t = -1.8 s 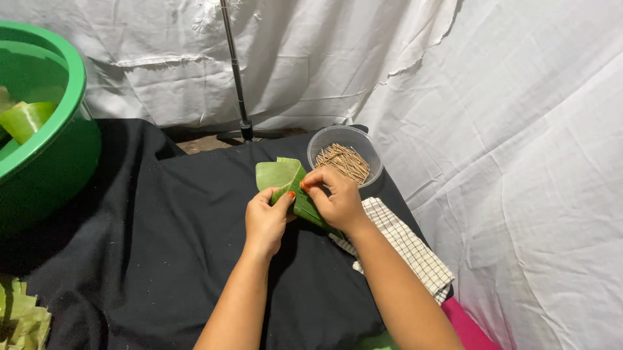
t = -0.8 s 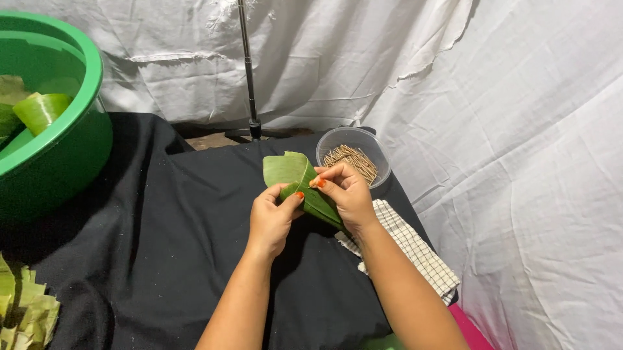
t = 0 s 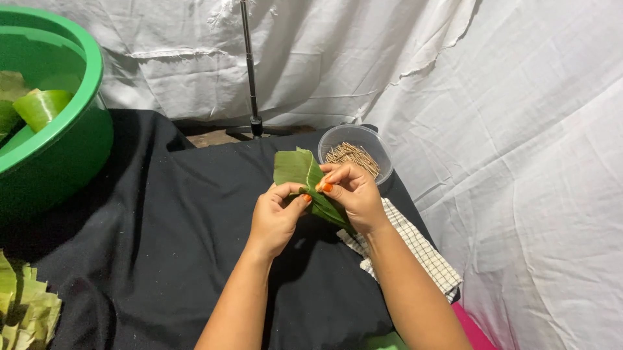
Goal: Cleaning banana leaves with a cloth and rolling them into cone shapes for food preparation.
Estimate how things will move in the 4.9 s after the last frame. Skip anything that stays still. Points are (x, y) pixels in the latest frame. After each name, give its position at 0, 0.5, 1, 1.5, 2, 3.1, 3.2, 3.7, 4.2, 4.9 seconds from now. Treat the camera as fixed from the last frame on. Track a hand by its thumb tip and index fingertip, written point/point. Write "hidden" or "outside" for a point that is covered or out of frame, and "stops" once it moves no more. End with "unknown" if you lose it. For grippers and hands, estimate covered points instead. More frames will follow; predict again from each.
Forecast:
small banana leaf cone: (310, 185) (309, 177) (329, 164) (327, 165) (72, 71) (87, 151) (89, 154) (76, 167) (29, 104) (24, 62)
large banana leaf cone: (9, 101) (9, 101) (9, 101) (9, 101) (9, 101) outside outside outside outside outside
medium banana leaf cone: (41, 108) (41, 108) (41, 108) (41, 108) (41, 108) (41, 108) (41, 108) (7, 107) outside outside
left hand: (306, 199)/(310, 194) (309, 189)/(276, 153) (337, 220)/(322, 178) (305, 218)/(303, 190) (4, 119)/(21, 109) outside outside outside outside outside
right hand: (318, 188)/(328, 185) (319, 185)/(327, 182) (362, 173)/(358, 139) (371, 137)/(343, 125) (103, 42)/(88, 37) (88, 108)/(54, 88) (88, 111)/(48, 90) (82, 133)/(49, 106) (46, 71)/(38, 53) (39, 32)/outside

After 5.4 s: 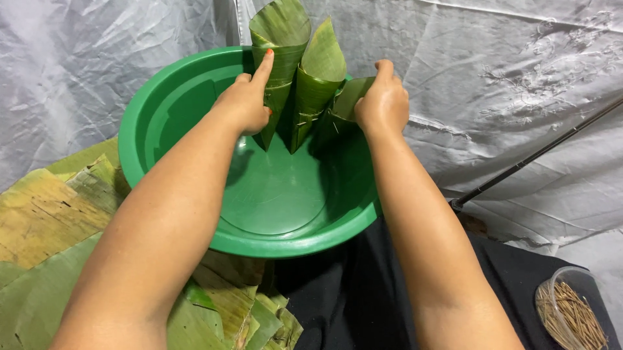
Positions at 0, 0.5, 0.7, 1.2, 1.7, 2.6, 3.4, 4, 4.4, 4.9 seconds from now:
small banana leaf cone: (343, 112) (347, 124) (344, 123) (327, 131) (331, 124) (339, 118) (343, 135) stops
large banana leaf cone: (276, 68) (275, 65) (279, 66) (274, 83) stops
flat banana leaf sheet: (49, 301) (49, 301) (49, 301) (49, 301) (49, 301) (49, 301) (49, 301) (49, 301) (179, 285) (167, 303)
left hand: (261, 113)/(269, 52) (259, 112)/(267, 55) (263, 108)/(268, 67) (296, 128)/(302, 133) (307, 119)/(315, 106) (296, 116)/(298, 102) (235, 82)/(235, 70) (55, 280)/(57, 259) (43, 318)/(18, 283) outside/(15, 321)
right hand: (373, 103)/(380, 67) (376, 98)/(369, 79) (371, 99)/(360, 81) (343, 95)/(346, 80) (363, 99)/(357, 92) (369, 89)/(371, 76) (372, 91)/(371, 69) (215, 317)/(211, 276) outside outside

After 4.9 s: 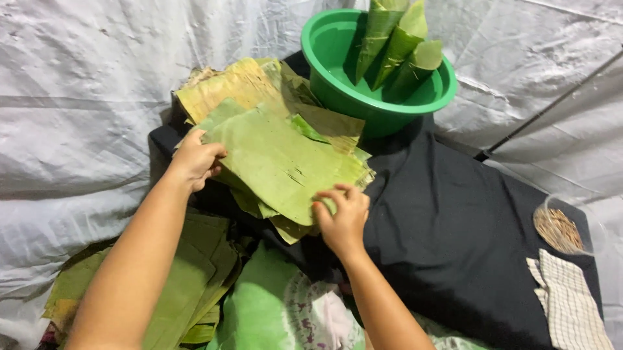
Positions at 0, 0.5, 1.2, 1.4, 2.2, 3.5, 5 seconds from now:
flat banana leaf sheet: (282, 163) (303, 182) (466, 211) (462, 218) (453, 215) (459, 213) (453, 211)
white checkered cloth: (567, 301) (567, 301) (567, 301) (567, 301) (569, 332) (445, 207) (492, 206)
left hand: (228, 151)/(219, 136) (235, 180)/(237, 167) (403, 206)/(406, 194) (398, 214)/(397, 198) (396, 204)/(392, 196) (396, 207)/(395, 203) (396, 204)/(394, 211)
right hand: (316, 205)/(319, 198) (354, 222)/(358, 202) (507, 259)/(515, 239) (509, 259)/(511, 238) (516, 288)/(532, 276) (414, 201)/(414, 188) (476, 202)/(481, 194)

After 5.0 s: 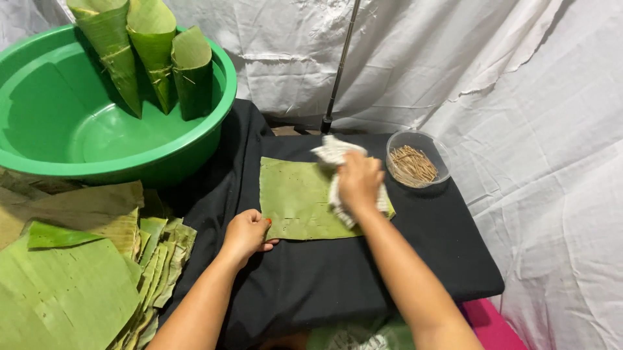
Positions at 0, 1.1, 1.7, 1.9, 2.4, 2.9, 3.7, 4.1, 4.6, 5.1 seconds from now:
flat banana leaf sheet: (321, 198) (321, 199) (326, 199) (326, 198) (323, 198) (333, 194) (323, 202) (327, 203) (325, 201) (328, 197)
white checkered cloth: (348, 180) (421, 231) (485, 263) (476, 260) (476, 260) (476, 260) (476, 260) (459, 248) (432, 245) (288, 235)
left hand: (267, 222)/(270, 229) (266, 222)/(266, 219) (254, 235)/(278, 209) (263, 229)/(278, 210) (245, 198)/(251, 198) (267, 219)/(273, 208) (262, 226)/(254, 198) (271, 232)/(279, 198) (267, 233)/(258, 210) (266, 235)/(260, 222)
right hand: (343, 168)/(344, 158) (414, 218)/(405, 205) (412, 227)/(402, 212) (405, 225)/(397, 216) (413, 201)/(409, 199) (413, 160)/(411, 158) (440, 228)/(461, 201) (444, 244)/(452, 231) (428, 222)/(432, 207) (275, 245)/(270, 216)

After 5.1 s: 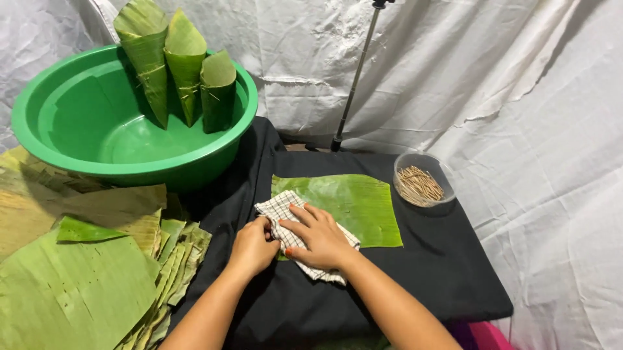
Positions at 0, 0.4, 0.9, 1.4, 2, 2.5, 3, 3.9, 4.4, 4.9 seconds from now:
white checkered cloth: (305, 236) (308, 232) (355, 210) (302, 230) (316, 206) (370, 200) (310, 224) (314, 217) (360, 196) (334, 212)
left hand: (277, 244)/(271, 231) (282, 250)/(280, 235) (279, 248)/(284, 237) (281, 246)/(283, 240) (279, 249)/(284, 238) (278, 251)/(282, 240) (281, 251)/(277, 247) (277, 249)/(280, 238) stops
right hand: (286, 252)/(283, 225) (296, 242)/(287, 231) (344, 207)/(340, 196) (288, 236)/(278, 220) (300, 204)/(297, 186) (357, 196)/(359, 181) (296, 243)/(284, 223) (298, 216)/(290, 199) (346, 189)/(349, 175) (323, 201)/(316, 193)

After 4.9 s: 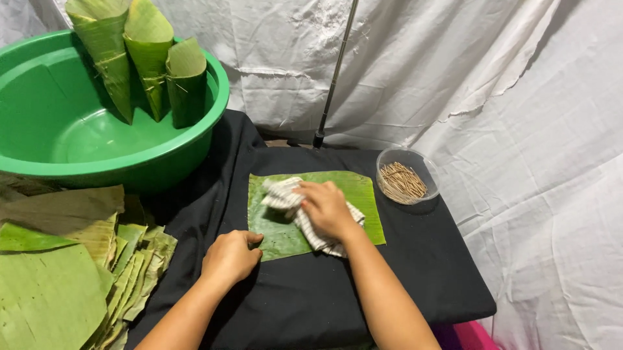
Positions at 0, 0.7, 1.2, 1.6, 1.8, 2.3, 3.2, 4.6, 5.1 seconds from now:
white checkered cloth: (311, 214) (365, 232) (412, 235) (429, 254) (427, 256) (418, 251) (433, 259) stops
left hand: (255, 252)/(256, 239) (255, 253)/(255, 240) (265, 258)/(256, 243) (263, 260)/(265, 237) (257, 249)/(261, 244) (258, 244)/(261, 243) (252, 238)/(258, 226) (244, 234)/(244, 225) (240, 233)/(243, 227)
right hand: (302, 201)/(295, 192) (352, 240)/(345, 216) (421, 226)/(412, 215) (457, 239)/(447, 234) (442, 257)/(446, 227) (390, 259)/(392, 231) (380, 230)/(370, 223) (355, 204)/(362, 187) (357, 206)/(367, 181)

